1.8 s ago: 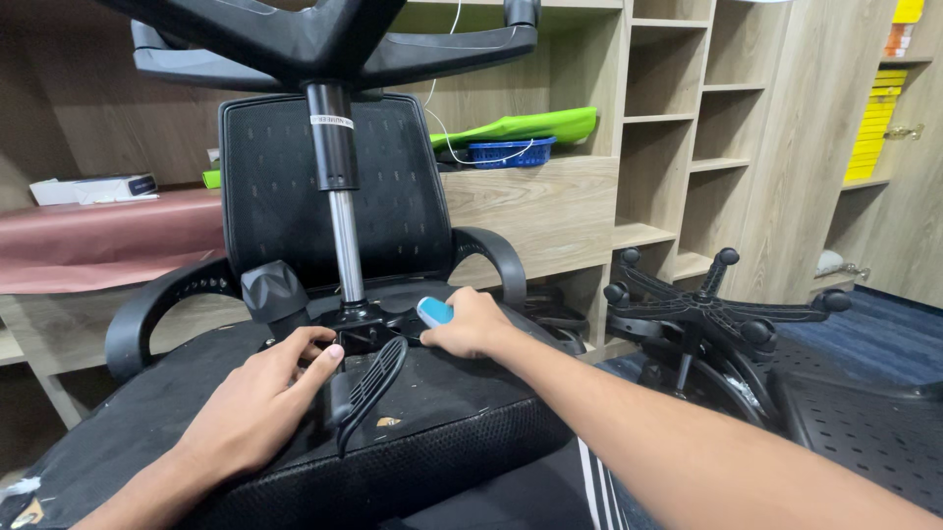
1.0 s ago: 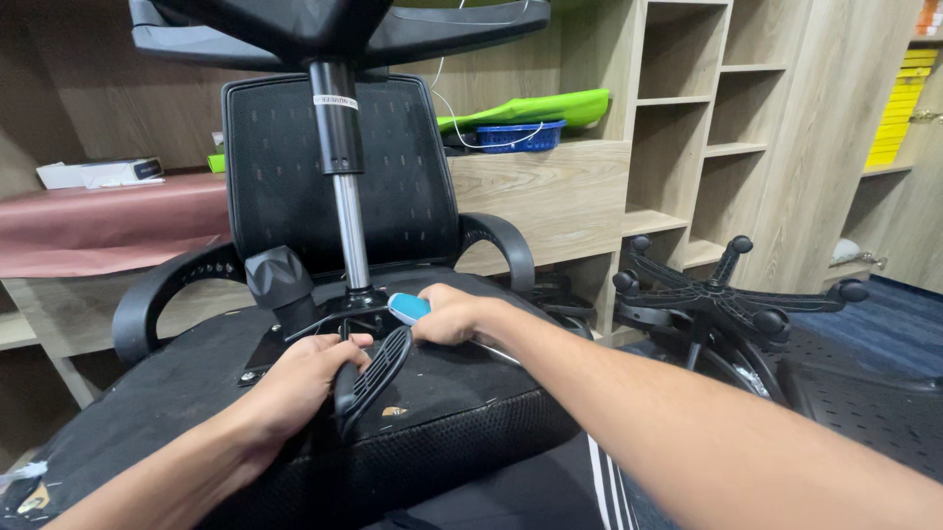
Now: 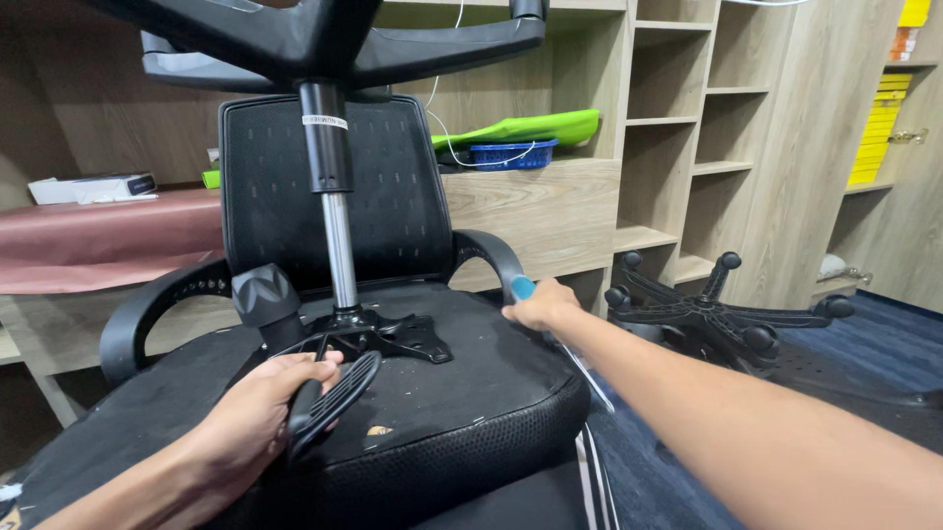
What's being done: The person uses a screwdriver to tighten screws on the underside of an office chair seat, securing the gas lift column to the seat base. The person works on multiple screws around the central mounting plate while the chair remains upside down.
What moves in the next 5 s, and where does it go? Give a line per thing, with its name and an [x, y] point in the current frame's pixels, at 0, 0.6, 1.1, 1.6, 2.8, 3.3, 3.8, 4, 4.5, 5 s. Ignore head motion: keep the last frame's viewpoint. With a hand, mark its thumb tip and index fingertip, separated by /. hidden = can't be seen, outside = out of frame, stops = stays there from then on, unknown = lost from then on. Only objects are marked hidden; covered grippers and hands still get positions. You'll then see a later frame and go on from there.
teal and grey screwdriver: [526, 291] [564, 346] [565, 349] [559, 356] [343, 275] [292, 329] [286, 354] [290, 356] [275, 358] [269, 365]
black office chair seat with gas lift and wheeled base: [348, 317] [345, 318] [350, 317] [342, 320] [340, 320] [338, 321] [339, 327] [341, 326] [338, 332] [337, 340]
left hand: [337, 355]/[346, 378] [306, 363]/[331, 375] outside/[281, 420] outside/[211, 456] [316, 331]/[296, 276] [313, 369]/[274, 384] [317, 382]/[294, 425] [311, 393]/[286, 423] [294, 411]/[297, 416] [293, 408]/[275, 447]
right hand: [506, 315]/[535, 313] [510, 328]/[516, 351] [509, 334]/[524, 357] [506, 345]/[513, 370] [366, 225]/[361, 258] [346, 246]/[344, 274] [343, 263]/[318, 294] [338, 263]/[319, 294] [332, 272]/[321, 302] [332, 276]/[313, 300]

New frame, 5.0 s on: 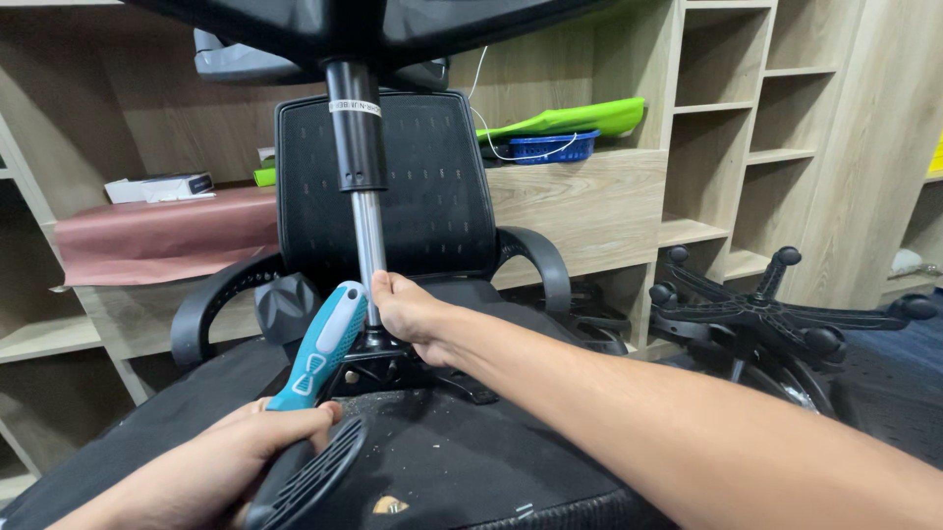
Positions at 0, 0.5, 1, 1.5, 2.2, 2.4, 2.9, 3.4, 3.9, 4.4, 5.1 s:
teal and grey screwdriver: [312, 362] [304, 353] [304, 353] [293, 328] [263, 319] [296, 251] [452, 233] [493, 301] [478, 328] [476, 330] [505, 337]
black office chair seat with gas lift and wheeled base: [377, 337] [386, 338] [405, 338] [414, 328] stops
left hand: [336, 405]/[319, 443] [305, 422]/[295, 448] [310, 411]/[314, 433] [294, 384]/[282, 399] [247, 339]/[246, 353] [262, 304]/[273, 283] [337, 322]/[347, 265] [391, 412]/[352, 387] [364, 333]/[361, 364] [387, 342]/[366, 378] [429, 392]/[365, 372]
right hand: [371, 273]/[353, 296] [377, 266]/[364, 308] [399, 264]/[386, 293] [412, 254]/[406, 275] [413, 251]/[424, 274] [360, 235]/[396, 217] [485, 193]/[463, 221] [457, 308]/[467, 309] [447, 344]/[459, 339] [449, 346]/[469, 344] [478, 352]/[494, 353]

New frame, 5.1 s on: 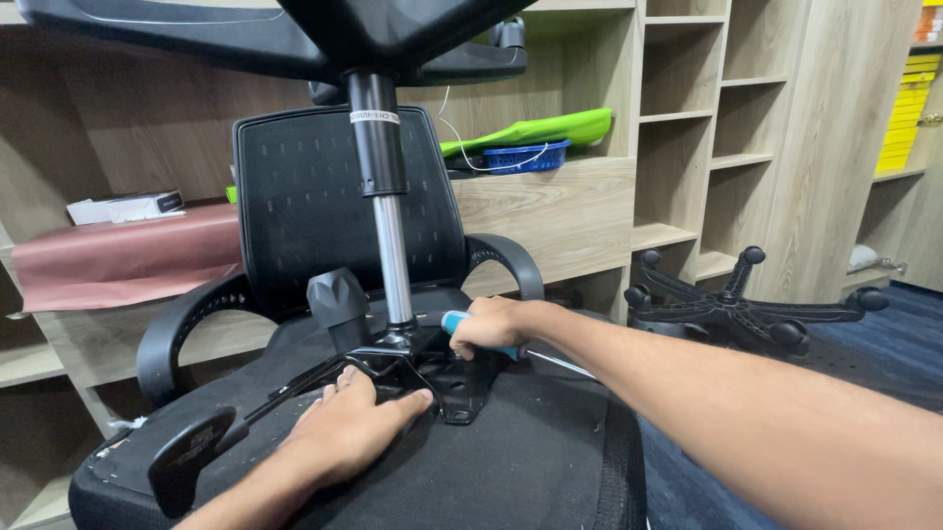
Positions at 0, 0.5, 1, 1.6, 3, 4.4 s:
teal and grey screwdriver: [494, 340] [506, 343] [499, 339] [497, 337] [479, 375] [467, 308]
left hand: [422, 398]/[354, 384] [428, 413]/[366, 378] [405, 472]/[409, 420] outside/[369, 492] [184, 453]/[187, 404] [381, 378]/[382, 350]
right hand: [468, 357]/[484, 357] [478, 360]/[494, 356] [456, 350]/[496, 338] [456, 348]/[500, 325] [439, 376]/[470, 361] [459, 259]/[486, 285]

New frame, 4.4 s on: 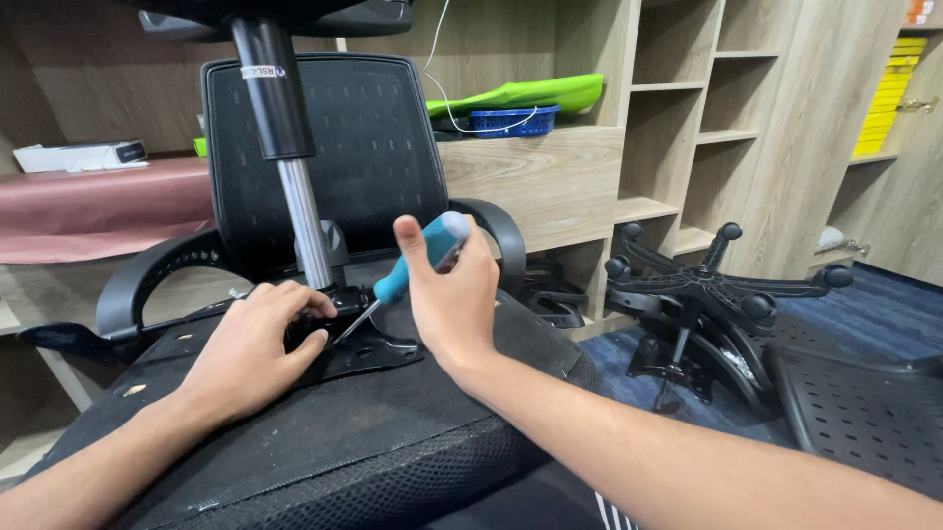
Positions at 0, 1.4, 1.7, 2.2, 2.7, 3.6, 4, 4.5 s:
teal and grey screwdriver: [405, 272] [376, 287] [373, 289] [372, 288] [370, 283] [374, 274] [372, 283] [370, 282]
right hand: [394, 221]/[430, 249] [393, 264]/[402, 245] [371, 257]/[397, 245] [381, 268]/[396, 242] [376, 256]/[409, 219] [393, 249]/[425, 212] [382, 245]/[402, 246] [379, 259]/[415, 222]

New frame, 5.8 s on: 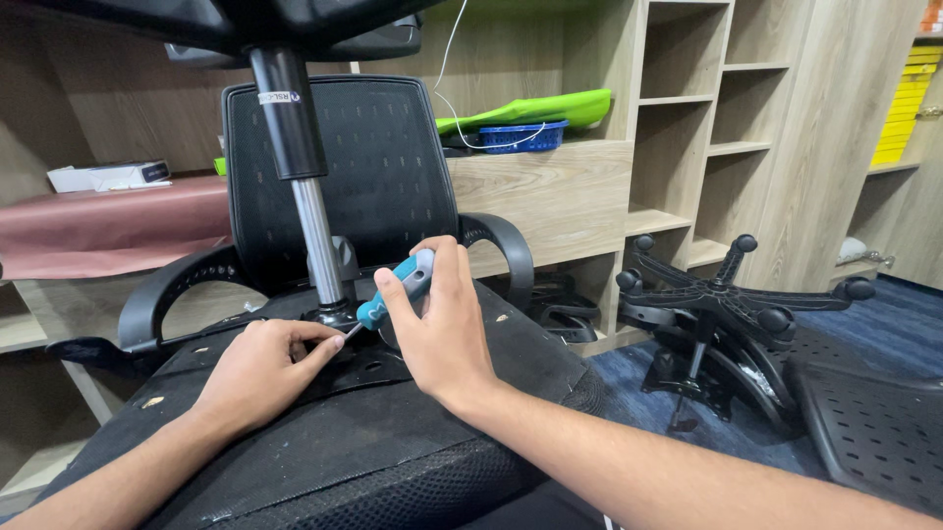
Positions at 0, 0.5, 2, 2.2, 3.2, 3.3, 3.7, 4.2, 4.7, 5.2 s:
right hand: [380, 273]/[414, 255] [399, 288]/[425, 242] [404, 281]/[429, 240] [402, 277]/[418, 252] [394, 267]/[417, 253] [395, 268]/[425, 237] [411, 274]/[421, 245] [398, 271]/[433, 234] [400, 274]/[419, 262] [402, 276]/[434, 234]

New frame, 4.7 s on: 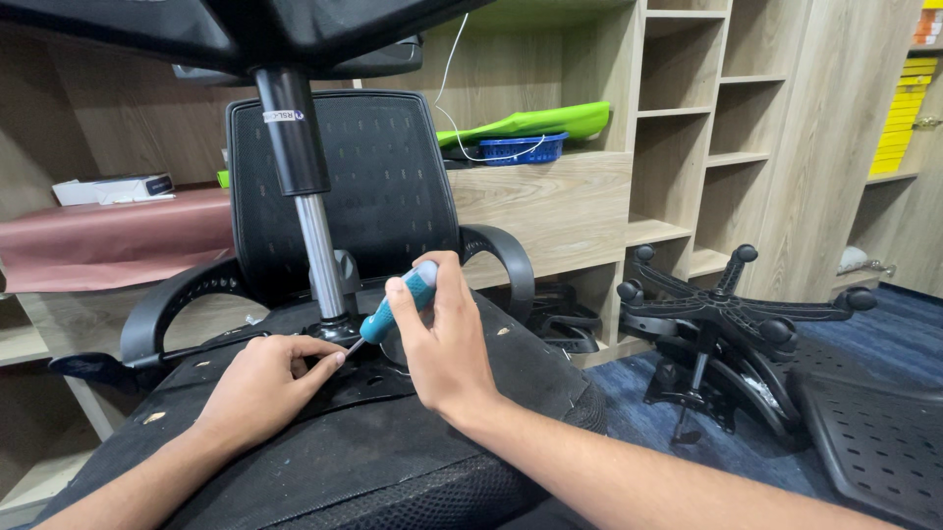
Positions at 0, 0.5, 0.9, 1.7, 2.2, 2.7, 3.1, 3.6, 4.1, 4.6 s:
left hand: [343, 359]/[339, 355] [344, 359]/[339, 353] [344, 362]/[340, 355] [353, 373]/[353, 349] [362, 381]/[357, 345] [359, 382]/[356, 347] [357, 384]/[357, 349] [361, 381]/[355, 349] [362, 376]/[355, 350] [354, 376]/[354, 346]
right hand: [395, 286]/[415, 273] [398, 288]/[430, 245] [389, 288]/[405, 281] [362, 299]/[381, 278] [385, 297]/[397, 246] [375, 293]/[398, 254] [406, 293]/[415, 251] [393, 287]/[426, 243] [400, 278]/[421, 262] [412, 289]/[422, 247]

